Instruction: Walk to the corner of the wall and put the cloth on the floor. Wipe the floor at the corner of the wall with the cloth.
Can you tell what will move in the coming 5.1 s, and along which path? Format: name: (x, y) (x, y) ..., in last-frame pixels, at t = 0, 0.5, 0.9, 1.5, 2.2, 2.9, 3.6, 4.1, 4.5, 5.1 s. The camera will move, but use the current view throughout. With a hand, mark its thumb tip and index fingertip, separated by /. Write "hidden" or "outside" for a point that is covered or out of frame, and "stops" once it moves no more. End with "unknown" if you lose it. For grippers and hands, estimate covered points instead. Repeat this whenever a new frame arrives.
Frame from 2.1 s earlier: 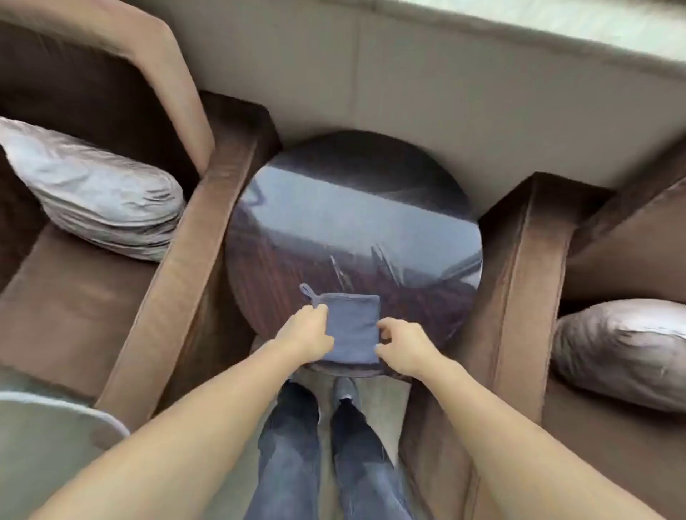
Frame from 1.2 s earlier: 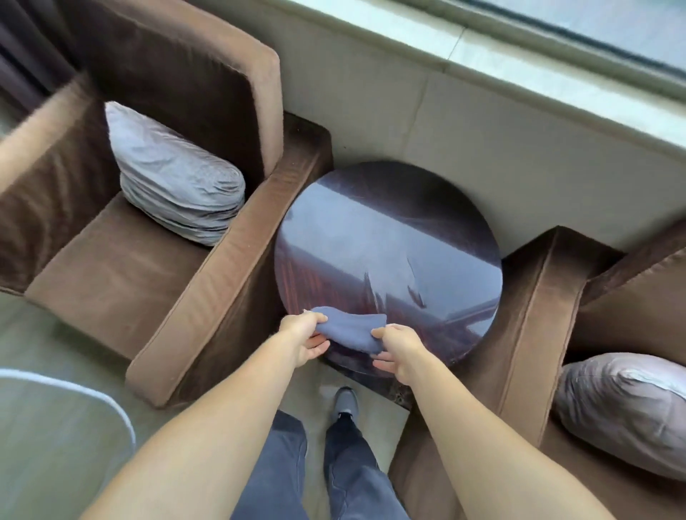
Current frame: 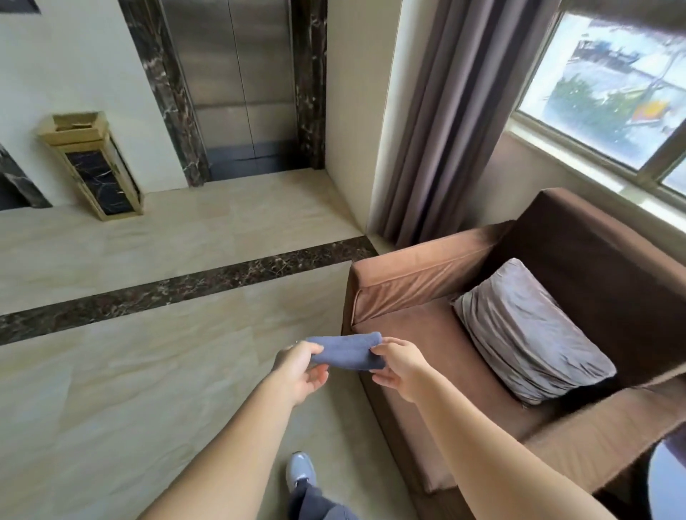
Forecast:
blue-gray cloth with hanging loop: (345, 352) (306, 216) (308, 170) (335, 165) (349, 223) (343, 217) (339, 207) (332, 194) stops
left hand: (322, 353)/(319, 347) (288, 213)/(289, 214) (293, 169)/(295, 170) (328, 168)/(328, 169) (331, 222)/(329, 219) (325, 212)/(320, 209) (323, 210)/(317, 208) (322, 210)/(317, 210) (320, 202)/(317, 200) (319, 188)/(313, 187)
right hand: (372, 352)/(369, 345) (324, 218)/(323, 215) (321, 171)/(321, 169) (345, 166)/(343, 163) (344, 225)/(349, 222) (337, 220)/(340, 217) (333, 208)/(336, 207) (327, 195)/(327, 191) stops

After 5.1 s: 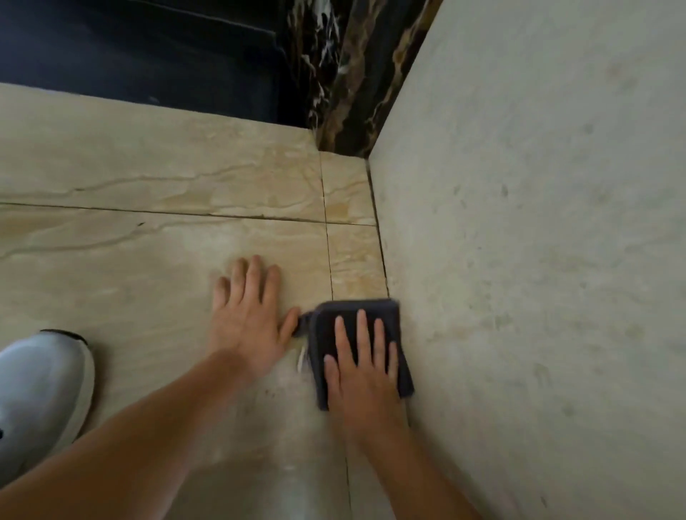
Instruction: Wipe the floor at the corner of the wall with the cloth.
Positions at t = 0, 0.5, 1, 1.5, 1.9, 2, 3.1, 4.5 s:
blue-gray cloth with hanging loop: (358, 352) (344, 195) (346, 276) (340, 183) (338, 278) (331, 263) (260, 73) (324, 177)
left hand: (296, 305)/(269, 271) (295, 298)/(271, 277) (289, 288)/(268, 250) (288, 292)/(266, 248) (290, 288)/(265, 259) (285, 268)/(262, 248) (222, 159)/(202, 141) (243, 172)/(217, 151)
right hand: (333, 355)/(340, 323) (323, 196)/(330, 173) (319, 284)/(333, 252) (315, 184)/(324, 163) (309, 286)/(321, 255) (301, 269)/(312, 243) (242, 79)/(245, 63) (308, 183)/(309, 158)

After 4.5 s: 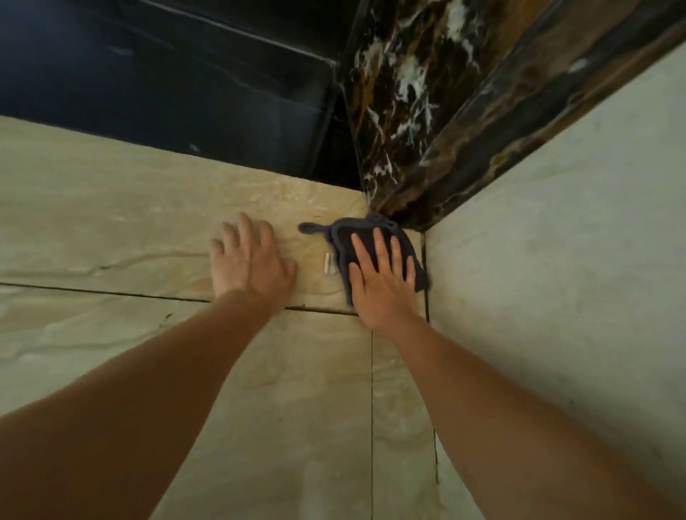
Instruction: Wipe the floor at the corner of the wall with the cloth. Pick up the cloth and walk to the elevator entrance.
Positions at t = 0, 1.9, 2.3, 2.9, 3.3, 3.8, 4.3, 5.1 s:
blue-gray cloth with hanging loop: (376, 261) outside outside hidden hidden hidden hidden outside
right hand: (357, 266)/(360, 234) outside unknown

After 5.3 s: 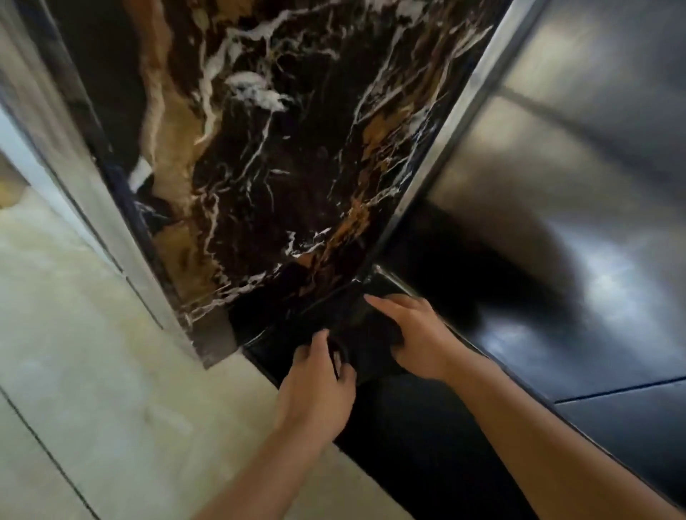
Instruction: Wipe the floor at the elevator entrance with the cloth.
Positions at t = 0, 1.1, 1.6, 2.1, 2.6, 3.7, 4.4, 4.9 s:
blue-gray cloth with hanging loop: (362, 338) (375, 316) (258, 415) (117, 390) (110, 382) (156, 446) (297, 343) (374, 305)
left hand: (350, 356)/(335, 324) (205, 463)/(175, 427) (164, 483)/(141, 445) (24, 470)/(2, 446) (47, 472)/(21, 456) (39, 480)/(18, 467) (109, 516)/(77, 483) (205, 484)/(173, 446)
right hand: (389, 347)/(367, 296) (366, 330)/(375, 298) (262, 444)/(239, 407) (92, 426)/(100, 377) (78, 413)/(90, 368) (118, 491)/(127, 441) (302, 360)/(293, 326) (364, 320)/(366, 291)

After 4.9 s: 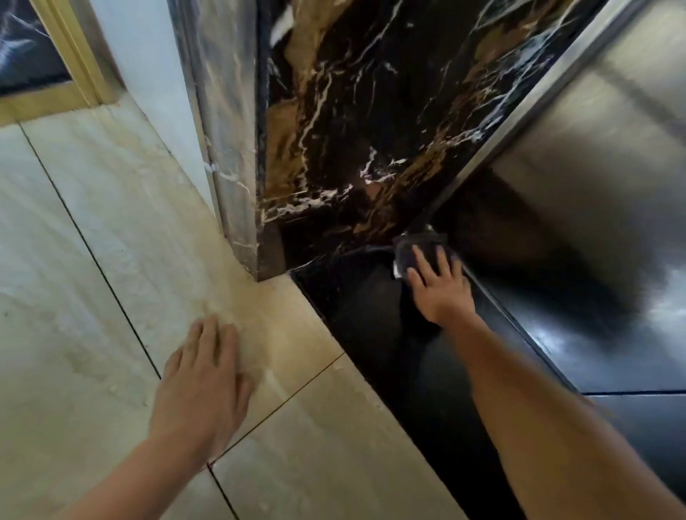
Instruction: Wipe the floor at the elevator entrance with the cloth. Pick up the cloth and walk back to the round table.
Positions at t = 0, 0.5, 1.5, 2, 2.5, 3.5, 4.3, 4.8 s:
blue-gray cloth with hanging loop: (422, 259) (374, 273) hidden hidden hidden hidden hidden hidden
right hand: (409, 271)/(416, 245) (345, 284)/(370, 263) unknown

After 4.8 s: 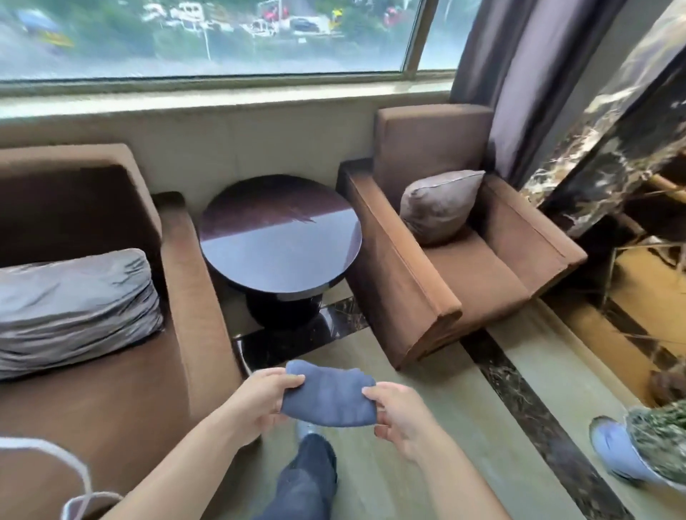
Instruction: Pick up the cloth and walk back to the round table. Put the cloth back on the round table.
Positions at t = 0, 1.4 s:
blue-gray cloth with hanging loop: (329, 395) (299, 254)
left hand: (307, 377)/(311, 379) (298, 263)/(293, 250)
right hand: (363, 395)/(362, 395) (313, 264)/(300, 248)

